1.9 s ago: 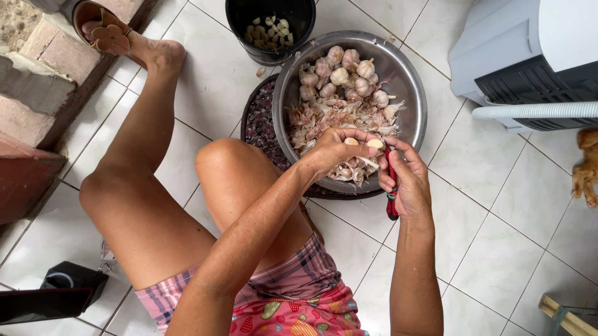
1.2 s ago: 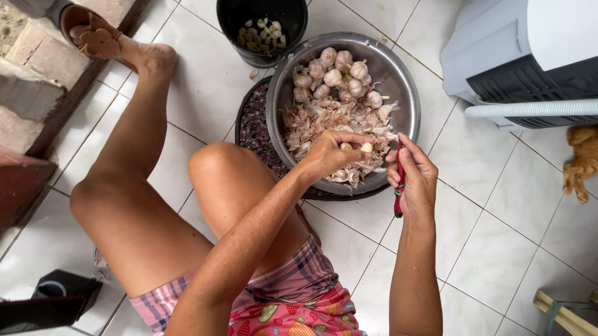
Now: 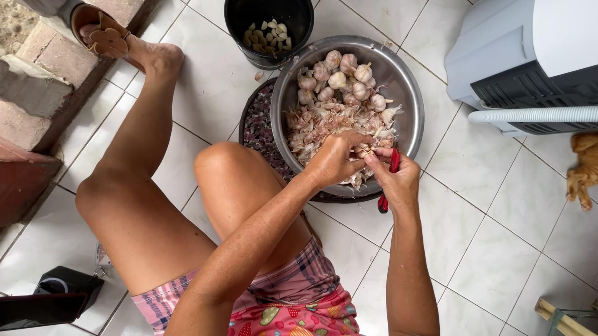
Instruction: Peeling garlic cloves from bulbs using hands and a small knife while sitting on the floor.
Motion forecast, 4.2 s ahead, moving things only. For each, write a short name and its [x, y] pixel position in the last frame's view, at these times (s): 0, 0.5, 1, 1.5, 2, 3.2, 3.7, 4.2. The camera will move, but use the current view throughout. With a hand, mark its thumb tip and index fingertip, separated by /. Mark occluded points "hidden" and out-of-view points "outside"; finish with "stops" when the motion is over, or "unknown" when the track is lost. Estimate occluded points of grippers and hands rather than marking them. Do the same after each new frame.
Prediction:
small red-handled knife: [390, 177] [387, 179] [377, 180] [382, 170] [382, 169] [397, 189] [379, 182] [381, 185]
partial garlic bulb with stem: [363, 150] [361, 129] [345, 144] [347, 145] [348, 146] [344, 140] stops
garlic clove: hidden [402, 149] [365, 140] [368, 146] [369, 147] [370, 139] stops
left hand: [365, 162]/[372, 141] [369, 135]/[368, 120] [367, 149]/[365, 139] [367, 155]/[370, 144] [367, 156]/[369, 146] [368, 142]/[368, 134] [364, 143]/[364, 132] [366, 149]/[365, 136]
right hand: [370, 157]/[378, 152] [412, 147]/[403, 145] [377, 149]/[376, 145] [377, 159]/[377, 138] [377, 159]/[376, 140] [397, 149]/[398, 135] [383, 152]/[381, 138] [386, 153]/[377, 142]

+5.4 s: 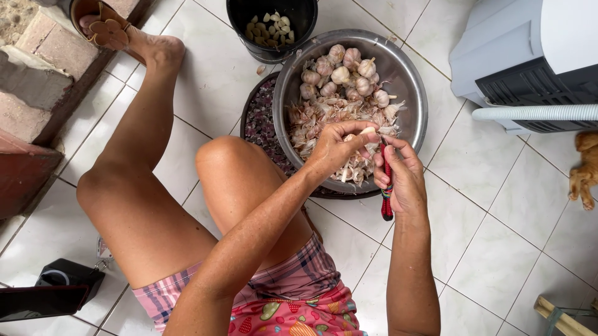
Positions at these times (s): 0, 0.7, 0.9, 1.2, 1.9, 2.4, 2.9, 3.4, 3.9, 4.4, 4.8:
small red-handled knife: [387, 182] [398, 173] [398, 173] [399, 173] [398, 168] [396, 170] [393, 173] [392, 180] [383, 176] stops
partial garlic bulb with stem: [349, 138] [355, 151] [355, 155] [355, 156] hidden hidden [363, 148] [361, 136] [357, 162] [348, 143] [357, 149]
garlic clove: [368, 132] [371, 151] [370, 156] [373, 158] [366, 164] [244, 10] hidden hidden hidden hidden hidden
garlic clove: hidden hidden hidden hidden hidden hidden hidden [393, 154] [385, 143] [362, 130] [367, 132]
left hand: [375, 137]/[377, 127] [371, 160]/[374, 148] [367, 167]/[374, 158] [369, 168]/[376, 157] [361, 167]/[368, 163] [341, 136]/[343, 112] [365, 160]/[376, 141] [371, 149]/[373, 132] [374, 150]/[373, 143] [360, 134]/[361, 128] [366, 133]/[370, 129]
right hand: [393, 147]/[385, 137] [379, 154]/[388, 138] [379, 155]/[381, 151] [391, 149]/[385, 153] [383, 162]/[385, 161] [386, 160]/[396, 148] [365, 156]/[377, 150] [398, 156]/[394, 149] [382, 145]/[386, 142] [383, 150]/[386, 139] [379, 157]/[381, 143]

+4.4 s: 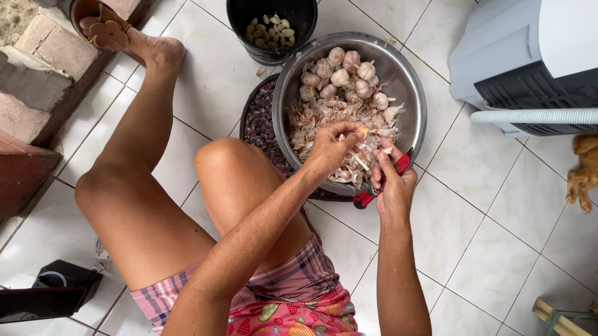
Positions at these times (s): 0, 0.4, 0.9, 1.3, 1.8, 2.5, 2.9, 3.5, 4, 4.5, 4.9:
small red-handled knife: [384, 179] [384, 181] [395, 195] [390, 180] [388, 173] [390, 188] [385, 187] [379, 184] [385, 185] [392, 189] [391, 186]
garlic clove: [362, 132] [367, 134] [376, 142] [378, 145] [377, 143] [381, 148] [372, 148] [373, 137] [373, 138] [374, 147] [376, 143]
left hand: [359, 135]/[361, 129] [366, 135]/[370, 131] [373, 149]/[374, 138] [375, 151]/[376, 141] [374, 150]/[375, 141] [373, 153]/[377, 143] [372, 151]/[369, 144] [367, 145]/[366, 135] [372, 148]/[370, 137] [372, 158]/[371, 145] [376, 146]/[375, 139]
right hand: [382, 152]/[385, 141] [378, 159]/[380, 145] [390, 160]/[387, 136] [384, 158]/[385, 140] [384, 158]/[384, 140] [400, 156]/[393, 146] [388, 158]/[384, 146] [380, 156]/[381, 141] [393, 154]/[388, 141] [389, 158]/[387, 145] [396, 155]/[391, 143]

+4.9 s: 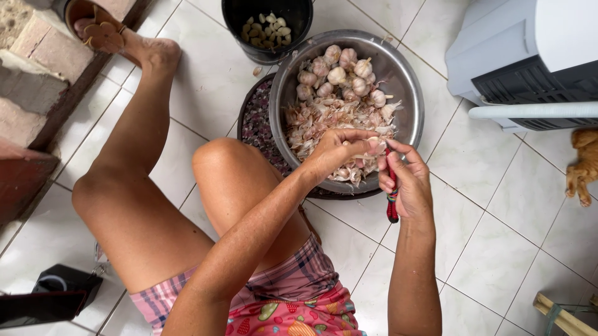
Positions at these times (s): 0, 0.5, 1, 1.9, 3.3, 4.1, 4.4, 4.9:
small red-handled knife: [392, 184] [406, 181] [386, 195] [399, 164] [384, 154] [386, 173] [389, 177] [402, 174]
partial garlic bulb with stem: [346, 144] [342, 139] [323, 114] [351, 136] [346, 145] [348, 144] [352, 145] hidden
garlic clove: [375, 141] [370, 140] [278, 12] hidden hidden hidden hidden hidden
garlic clove: hidden hidden hidden [381, 132] [364, 124] [368, 129] stops
left hand: [375, 144]/[375, 138] [368, 145]/[372, 132] [326, 97]/[330, 88] [374, 133]/[371, 126] [363, 126]/[359, 122] [367, 131]/[362, 125] [370, 135]/[366, 132] [370, 135]/[367, 128]
right hand: [396, 153]/[391, 141] [420, 149]/[417, 134] [390, 160]/[391, 153] [402, 128]/[400, 121] [376, 141]/[376, 122] [388, 141]/[380, 127] [388, 145]/[380, 132] [409, 135]/[406, 117]

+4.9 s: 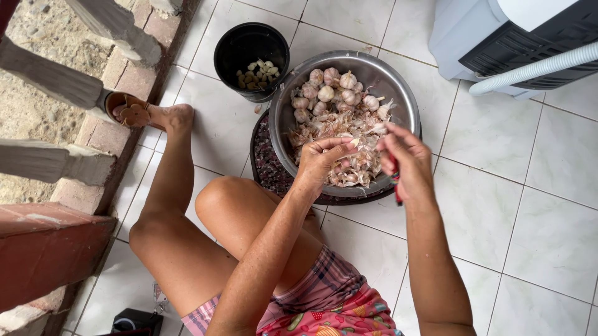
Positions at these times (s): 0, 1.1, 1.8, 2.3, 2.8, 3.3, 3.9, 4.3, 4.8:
small red-handled knife: [396, 175] [375, 183] [374, 185] [375, 183] [375, 184] [370, 180] [379, 166] [382, 196] [383, 158]
partial garlic bulb with stem: hidden [326, 151] [330, 152] [336, 156] [342, 159] [335, 158] [329, 149] [280, 94] [354, 144]
garlic clove: [354, 142] [353, 140] [355, 142] [355, 145] [356, 144] [348, 146] [356, 146] [260, 57] hidden
left hand: [352, 147]/[351, 141] [352, 146]/[348, 141] [356, 151]/[352, 141] [352, 151]/[353, 141] [352, 145]/[357, 139] [344, 142]/[346, 139] [351, 149]/[351, 144] [273, 75]/[280, 78] [351, 151]/[362, 131]
right hand: [392, 137]/[386, 122] [366, 154]/[360, 139] [375, 152]/[362, 142] [368, 152]/[361, 136] [379, 148]/[365, 139] [365, 151]/[354, 141] [376, 132]/[371, 120] [367, 154]/[368, 143] [356, 149]/[364, 140]

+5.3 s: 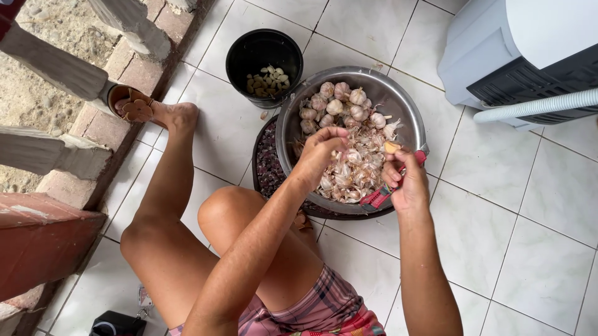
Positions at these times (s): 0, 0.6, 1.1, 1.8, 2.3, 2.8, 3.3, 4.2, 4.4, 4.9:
small red-handled knife: [392, 180] [384, 178] [382, 169] [388, 193] [398, 202] [380, 194] [396, 192] [387, 195] [406, 190] [387, 194]
garlic clove: [392, 147] [367, 145] [367, 148] [367, 156] [359, 145] [359, 145] [376, 144] [363, 150] [362, 152] [362, 156]
left hand: [348, 145]/[348, 136] [365, 153]/[365, 147] [363, 155]/[364, 148] [363, 161]/[370, 148] [358, 152]/[358, 139] [357, 152]/[357, 139] [362, 153]/[360, 142] [360, 158]/[360, 148] [358, 161]/[359, 153] [360, 166]/[359, 154]
right hand: [398, 152]/[396, 146] [380, 163]/[377, 141] [376, 162]/[375, 143] [386, 165]/[375, 152] [387, 161]/[391, 141] [380, 163]/[369, 151] [393, 159]/[386, 146] [377, 165]/[372, 153] [401, 158]/[399, 144] [381, 164]/[372, 153]

